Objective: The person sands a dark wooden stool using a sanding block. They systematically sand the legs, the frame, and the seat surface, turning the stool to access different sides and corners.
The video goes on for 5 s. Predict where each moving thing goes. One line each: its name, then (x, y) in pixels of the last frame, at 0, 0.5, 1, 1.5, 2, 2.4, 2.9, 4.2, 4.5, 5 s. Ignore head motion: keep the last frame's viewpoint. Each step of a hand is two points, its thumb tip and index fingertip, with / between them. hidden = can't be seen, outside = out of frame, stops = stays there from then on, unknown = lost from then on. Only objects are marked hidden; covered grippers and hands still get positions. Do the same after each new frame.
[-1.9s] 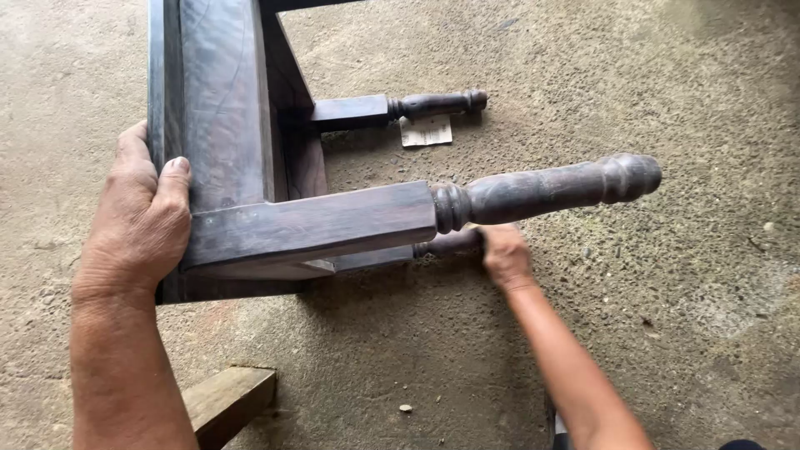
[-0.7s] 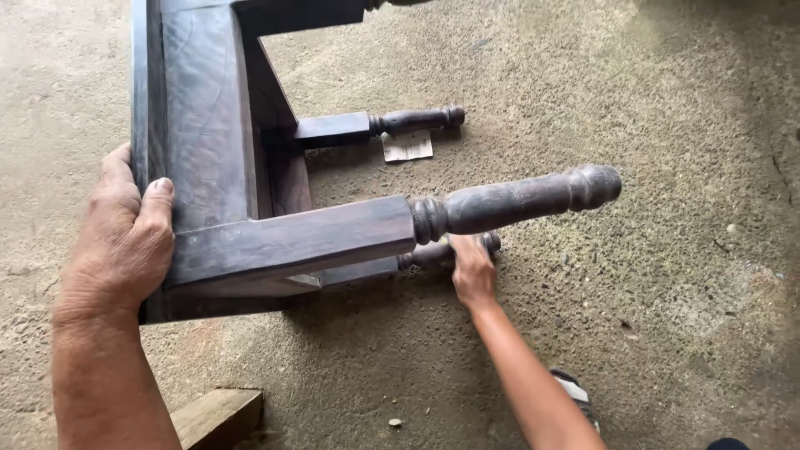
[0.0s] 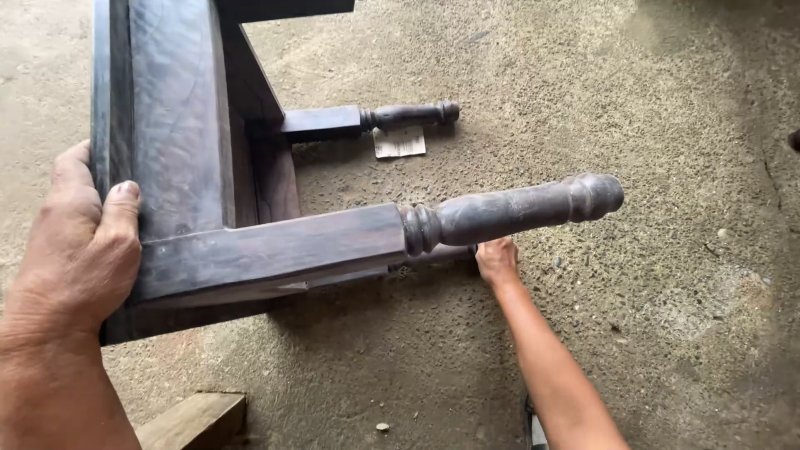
sanding block: (480, 249) (476, 249) hidden hidden hidden hidden hidden (399, 268) (395, 265) (402, 263)
left hand: (125, 183)/(98, 142) (129, 187)/(103, 145) (129, 184)/(105, 142) (131, 190)/(100, 147) (124, 184)/(97, 143) (127, 189)/(99, 143) (128, 182)/(107, 140) (139, 182)/(118, 141) (134, 186)/(108, 143) (128, 180)/(104, 132)
right hand: (483, 240)/(482, 246) (483, 253)/(475, 235) (482, 251)/(469, 230) (471, 245)/(465, 236) (406, 265)/(404, 269) (420, 268)/(411, 261) (478, 233)/(476, 218) (400, 266)/(393, 254) (397, 265)/(391, 256) (419, 258)/(409, 251)

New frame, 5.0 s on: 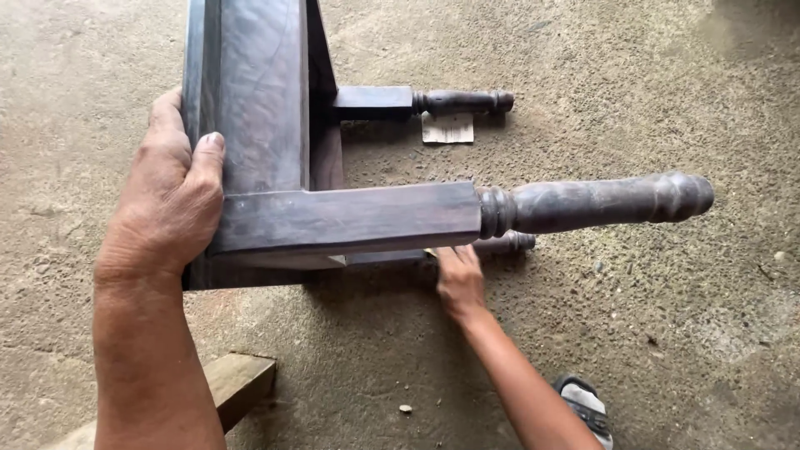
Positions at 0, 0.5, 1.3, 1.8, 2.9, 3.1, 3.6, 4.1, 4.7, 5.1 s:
dark wooden stool: (310, 121) (311, 120) (315, 114) (296, 112) (270, 105) (279, 110) (295, 122) (283, 128) (276, 138) (280, 126)
sanding block: (438, 252) hidden hidden (690, 244) (404, 181) (323, 192) (296, 194) (255, 222) (269, 219) (278, 217)
left hand: (211, 137)/(190, 88) (215, 142)/(195, 96) (220, 137)/(197, 94) (199, 139)/(174, 95) (195, 147)/(169, 105) (206, 146)/(175, 107) (222, 157)/(188, 114) (214, 159)/(181, 125) (199, 169)/(175, 129) (207, 160)/(188, 173)
right hand: (455, 250)/(446, 241) (443, 251)/(434, 241) (457, 254)/(452, 249) (678, 262)/(686, 239) (420, 207)/(364, 209) (340, 233)/(289, 234) (323, 236)/(278, 242) (307, 233)/(251, 237) (269, 231)/(221, 226) (270, 250)/(217, 238)

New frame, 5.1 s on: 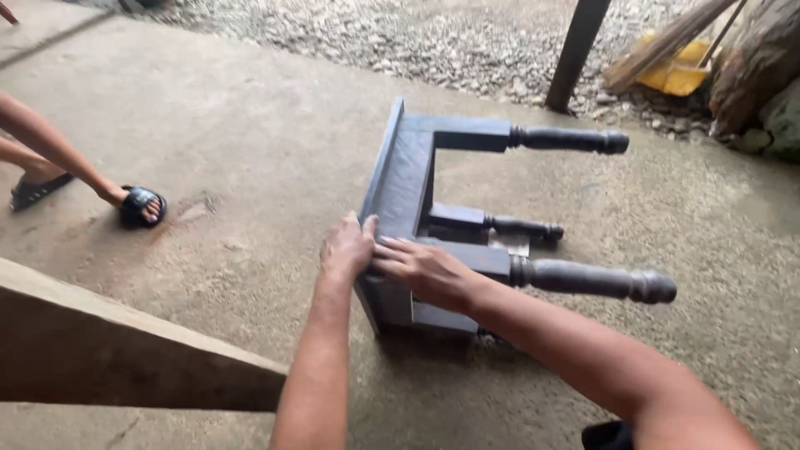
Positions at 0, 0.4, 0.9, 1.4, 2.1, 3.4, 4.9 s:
dark wooden stool: (419, 206) (418, 196) (419, 196) (418, 204) (431, 200) (434, 176) (431, 187)
sanding block: (410, 256) (418, 255) (418, 255) (536, 275) (653, 272) (520, 234) (502, 253)
left hand: (374, 218)/(357, 225) (366, 209)/(360, 206) (366, 213)/(360, 204) (369, 215)/(365, 203) (397, 221)/(391, 198) (477, 218)/(463, 225) (466, 210)/(460, 203)
right hand: (400, 275)/(375, 259) (443, 274)/(410, 259) (440, 270)/(414, 257) (557, 288)/(539, 277) (677, 279)/(661, 265) (540, 247)/(526, 232) (525, 260)/(514, 250)

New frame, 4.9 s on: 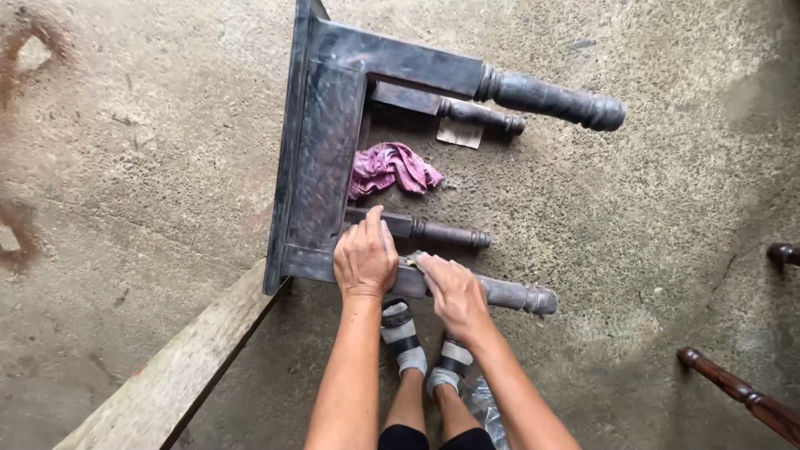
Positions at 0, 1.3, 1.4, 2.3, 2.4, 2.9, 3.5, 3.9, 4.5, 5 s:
dark wooden stool: (350, 162) (350, 153) (350, 159) (356, 158) (355, 170) (348, 185) (361, 160) (379, 159) (361, 177) (352, 164)
sanding block: (414, 262) (352, 257) (406, 273) (550, 284) (502, 284) (546, 304) (559, 77) (492, 37) (451, 51) (414, 34)
left hand: (383, 224)/(378, 206) (297, 163)/(277, 157) (300, 165)/(280, 158) (399, 254)/(375, 288) (413, 257)/(420, 273) (407, 269)/(420, 291) (422, 248)/(437, 256) (433, 249)/(442, 264) (412, 274)/(406, 294) (411, 249)/(406, 283)
right hand: (431, 276)/(425, 259) (373, 284)/(350, 258) (408, 287)/(387, 273) (557, 287)/(548, 274) (510, 287)/(510, 290) (561, 298)/(549, 294) (576, 75)/(564, 53) (510, 29)/(507, 34) (473, 53)/(450, 46) (428, 27)/(409, 30)

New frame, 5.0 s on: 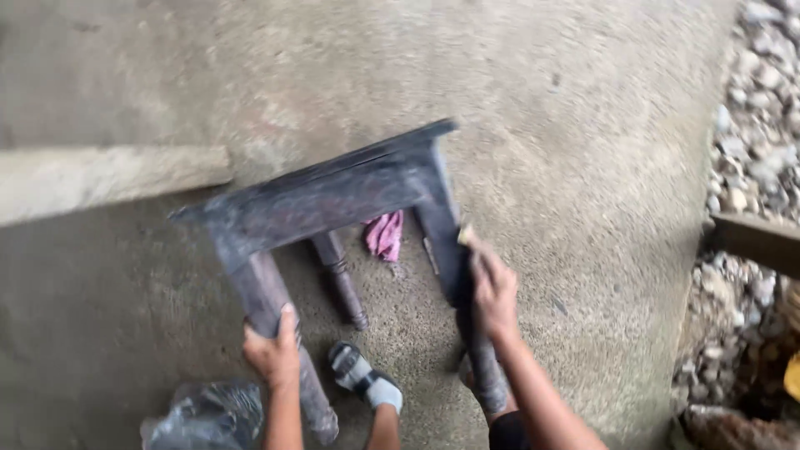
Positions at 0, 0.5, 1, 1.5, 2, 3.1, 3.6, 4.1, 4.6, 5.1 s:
dark wooden stool: (344, 219) (351, 190) (344, 176) (334, 183) (332, 198) (342, 207) (338, 214) (343, 221) (357, 229) (403, 242)
sanding block: (468, 244) (328, 205) (312, 182) (333, 171) (298, 183) (432, 243) (414, 207) (417, 213) (443, 223) (519, 190)
left hand: (290, 307)/(260, 311) (280, 292)/(273, 295) (298, 281)/(279, 278) (291, 287)/(274, 285) (275, 294)/(268, 294) (287, 297)/(269, 299) (289, 300)/(278, 307) (292, 308)/(272, 310) (307, 310)/(287, 315) (238, 222)/(251, 244)
right hand: (476, 256)/(469, 237) (340, 224)/(327, 207) (328, 192)/(300, 190) (347, 182)/(325, 180) (336, 191)/(290, 186) (429, 259)/(413, 235) (425, 224)/(401, 199) (421, 236)/(404, 210) (446, 247)/(435, 215) (518, 176)/(516, 184)

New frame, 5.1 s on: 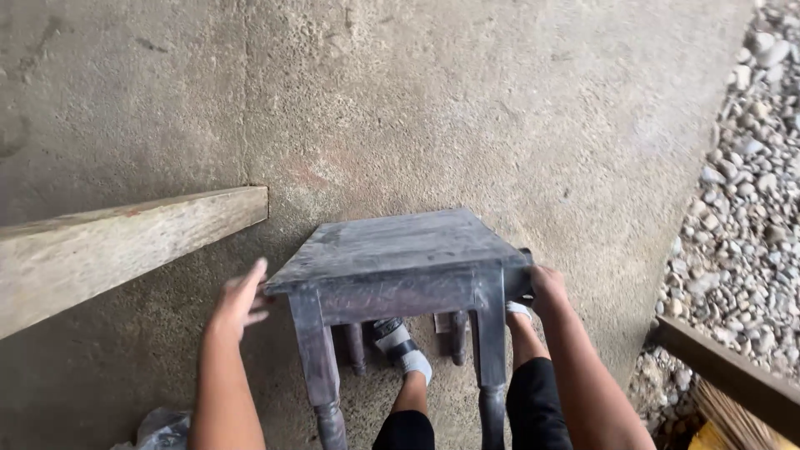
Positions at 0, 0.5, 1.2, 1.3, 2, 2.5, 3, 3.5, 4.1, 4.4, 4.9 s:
dark wooden stool: (400, 288) (400, 278) (402, 284) (394, 264) (426, 167) (372, 179) (380, 160) (369, 155) (368, 171) (356, 163) (352, 165)
sanding block: (522, 275) (502, 234) (542, 269) (546, 249) (542, 246) (429, 73) (423, 59) (362, 47) (317, 71) (317, 67) (290, 65)
left hand: (263, 262)/(263, 277) (309, 253)/(274, 265) (288, 390)/(290, 353) (269, 346)/(248, 340) (297, 168)/(265, 168) (322, 93)/(272, 84) (332, 94)/(282, 87) (322, 89)/(273, 84) (317, 89)/(270, 96) (313, 85)/(265, 99) (317, 84)/(264, 107)
right hand: (526, 264)/(520, 267) (489, 228)/(487, 238) (532, 269)/(523, 277) (534, 254)/(525, 264) (537, 240)/(530, 244) (448, 78)/(422, 57) (431, 68)/(416, 52) (367, 48)/(353, 41) (329, 82)/(309, 58) (334, 80)/(310, 55) (314, 79)/(281, 52)

